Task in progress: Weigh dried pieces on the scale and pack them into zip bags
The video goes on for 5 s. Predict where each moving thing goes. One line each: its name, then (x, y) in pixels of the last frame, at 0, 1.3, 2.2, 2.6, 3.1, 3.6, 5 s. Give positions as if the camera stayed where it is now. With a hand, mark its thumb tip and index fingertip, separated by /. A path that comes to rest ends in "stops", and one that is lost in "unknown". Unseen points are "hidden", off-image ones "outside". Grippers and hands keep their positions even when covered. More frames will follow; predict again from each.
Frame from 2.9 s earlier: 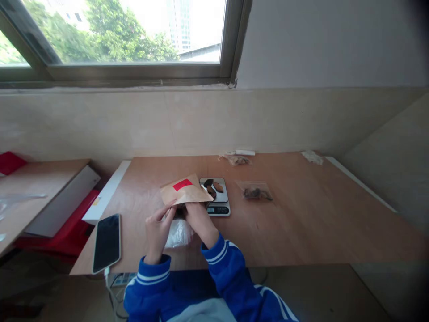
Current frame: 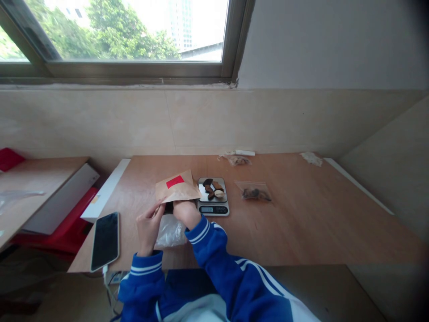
kraft paper pouch with red label: (177, 190) (178, 191) (176, 189) (176, 181) (172, 176) (171, 174) (169, 170)
flat tan dried slice: hidden hidden (190, 203) (226, 179) (217, 185) stops
left hand: (165, 205)/(164, 201) (167, 207)/(167, 202) (165, 203)/(165, 199) (160, 177)/(159, 179) (156, 166)/(155, 168) (144, 165)/(149, 167) (204, 212)/(202, 220)

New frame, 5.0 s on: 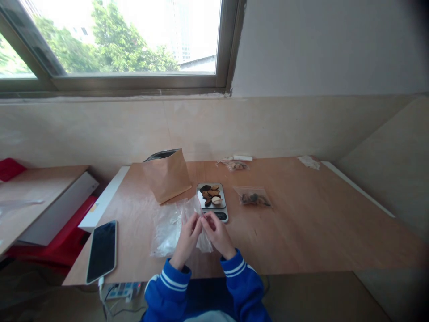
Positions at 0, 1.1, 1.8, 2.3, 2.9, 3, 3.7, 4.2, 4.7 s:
clear zip bag: (199, 224) (198, 204) (198, 204) (198, 207) (195, 205) (193, 205) (190, 207) (192, 209) (195, 209)
round pale dried piece with dark rim: (217, 200) (215, 182) (197, 204) (194, 206) (190, 208) (188, 207) hidden hidden hidden
flat tan dried slice: (214, 192) hidden hidden hidden (213, 192) (212, 193) (188, 204) hidden hidden
curved dark brown dried piece: (207, 200) (207, 200) (210, 197) (212, 193) (199, 210) (197, 210) hidden hidden hidden
reddish brown dried piece: (215, 189) (215, 189) (215, 189) hidden hidden hidden hidden (217, 193) (196, 204)
left hand: (201, 218)/(200, 226) (193, 198)/(193, 206) (185, 202)/(186, 211) (187, 204)/(189, 213) (181, 205)/(184, 215) (180, 205)/(182, 215) (179, 202)/(180, 212) (181, 204)/(182, 215) (184, 204)/(185, 214)
right hand: (203, 219)/(202, 221) (214, 189)/(215, 176) (209, 205)/(206, 204) (218, 192)/(214, 187) (213, 195)/(212, 187) (213, 196)/(212, 189) (215, 186)/(213, 177) (216, 194)/(216, 190) (213, 188)/(209, 186)

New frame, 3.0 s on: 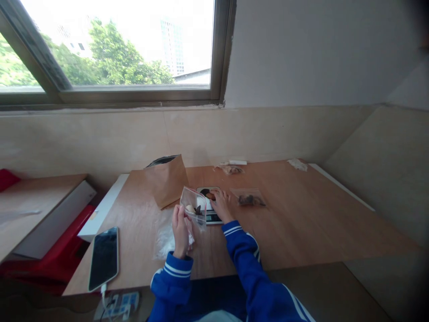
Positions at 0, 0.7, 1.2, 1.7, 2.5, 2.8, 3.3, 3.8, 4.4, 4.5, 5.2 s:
clear zip bag: (194, 206) (192, 208) (194, 209) (197, 209) (197, 213) (196, 212) (196, 214) (198, 211) (205, 207) (207, 206) (209, 216)
round pale dried piece with dark rim: (190, 208) hidden hidden hidden hidden hidden hidden hidden hidden hidden (203, 225)
flat tan dried slice: (211, 196) (190, 205) hidden hidden hidden hidden hidden (193, 207) (200, 209) (201, 210) (209, 212)
reddish brown dried piece: hidden hidden (216, 196) (197, 205) hidden hidden hidden hidden hidden hidden hidden
blackish dried piece: (204, 191) (204, 191) (204, 191) (204, 191) (204, 191) (202, 195) (221, 183) (200, 216) (208, 217) (209, 218) (218, 220)
left hand: (183, 206)/(185, 216) (181, 203)/(183, 213) (184, 205)/(184, 216) (187, 205)/(187, 215) (187, 207)/(187, 217) (185, 207)/(185, 217) (186, 207)/(186, 218) (186, 210)/(186, 220) (188, 205)/(186, 202) (192, 202)/(192, 200) (190, 204)/(193, 204)
right hand: (212, 199)/(210, 193) (214, 188)/(212, 180) (215, 197)/(215, 193) (213, 189)/(209, 187) (208, 195)/(206, 193) (201, 199)/(199, 193) (223, 185)/(222, 179) (220, 195)/(215, 192) (221, 200)/(213, 198) (225, 198)/(216, 195) (229, 204)/(222, 206)

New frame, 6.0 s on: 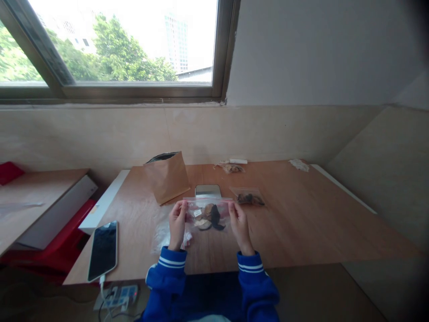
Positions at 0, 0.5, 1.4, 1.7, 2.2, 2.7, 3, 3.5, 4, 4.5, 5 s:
left hand: (187, 203)/(189, 206) (181, 206)/(183, 208) (187, 206)/(188, 208) (190, 206)/(191, 206) (191, 208)/(192, 209) (191, 212)/(193, 212) (191, 208)/(192, 210) (195, 210)/(198, 211) (192, 208)/(193, 209) (198, 211)/(201, 210) (203, 213)/(204, 213)
right hand: (230, 203)/(221, 202) (224, 203)/(220, 202) (229, 203)/(223, 203) (223, 205)/(222, 202) (225, 206)/(224, 204) (229, 206)/(228, 205) (222, 210)/(221, 206) (221, 208)/(219, 208) (218, 208)/(218, 210) (214, 212)/(213, 212) (217, 212)/(215, 214)

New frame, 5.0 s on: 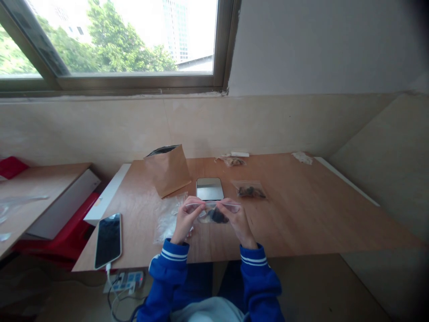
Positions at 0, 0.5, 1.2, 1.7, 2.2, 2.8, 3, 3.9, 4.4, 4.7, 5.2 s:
left hand: (204, 206)/(205, 206) (201, 205)/(201, 206) (202, 204)/(206, 204) (206, 205)/(204, 206) (204, 204)/(201, 209) (199, 203)/(196, 208) (203, 206)/(201, 208) (200, 204)/(202, 206) (183, 198)/(191, 205) (178, 197)/(192, 203) (184, 197)/(196, 205)
right hand: (218, 204)/(216, 207) (219, 203)/(218, 193) (207, 205)/(207, 208) (209, 203)/(209, 210) (206, 204)/(205, 208) (208, 207)/(205, 210) (214, 206)/(208, 211) (213, 206)/(212, 209) (218, 208)/(215, 209) (221, 205)/(218, 206) (228, 202)/(225, 203)

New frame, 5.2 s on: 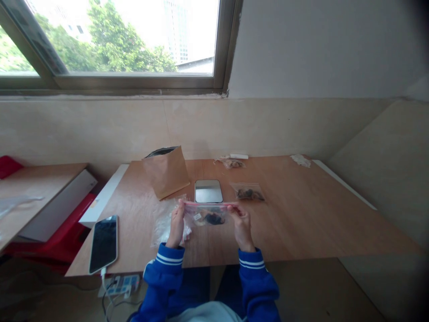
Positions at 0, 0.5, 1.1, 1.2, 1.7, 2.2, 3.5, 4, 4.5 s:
kraft paper pouch with red label: (166, 173) (166, 173) (166, 173) (166, 173) (169, 172) (182, 190) (179, 198) stops
clear zip bag: (208, 214) (256, 198) (251, 197) (251, 197) (248, 194) (250, 197) stops
left hand: (182, 200)/(195, 207) (176, 199)/(187, 206) (171, 197)/(181, 204) (168, 197)/(178, 203) (163, 160)/(159, 149) (171, 189)/(168, 182) (178, 207)/(179, 199) stops
right hand: (227, 205)/(224, 206) (272, 186)/(270, 182) (251, 197)/(259, 191) (250, 197)/(257, 191) (247, 194)/(251, 187) (182, 214)/(177, 196) unknown

